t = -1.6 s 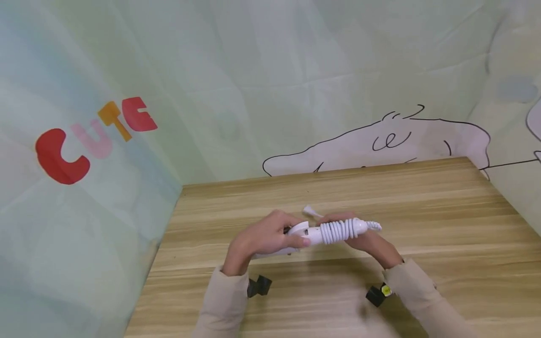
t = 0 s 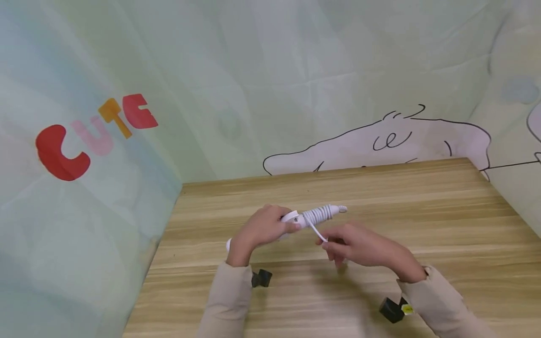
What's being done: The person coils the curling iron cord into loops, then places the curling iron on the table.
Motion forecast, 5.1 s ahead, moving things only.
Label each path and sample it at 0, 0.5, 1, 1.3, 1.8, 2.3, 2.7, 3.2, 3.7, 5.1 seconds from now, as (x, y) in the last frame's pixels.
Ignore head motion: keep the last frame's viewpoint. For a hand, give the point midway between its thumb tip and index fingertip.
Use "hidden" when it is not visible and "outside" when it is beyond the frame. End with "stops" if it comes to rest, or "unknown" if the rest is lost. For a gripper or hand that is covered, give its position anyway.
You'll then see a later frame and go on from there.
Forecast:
white curling iron with cord: (298, 222) (303, 224) (308, 238) (311, 241) (307, 231) (304, 224) (310, 232) (312, 253) (321, 258) (321, 261)
left hand: (287, 225) (290, 227) (294, 242) (296, 245) (296, 237) (295, 228) (301, 231) (303, 251) (312, 257) (313, 259)
right hand: (310, 246) (305, 246) (313, 228) (311, 218) (309, 220) (307, 250) (309, 244) (314, 247) (316, 248) (320, 238)

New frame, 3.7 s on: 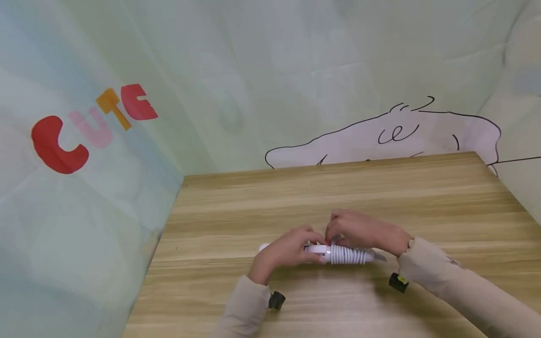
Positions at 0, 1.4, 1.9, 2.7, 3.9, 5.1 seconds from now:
right hand: (319, 244) (323, 233) (321, 235) (318, 245) (319, 246) (317, 255)

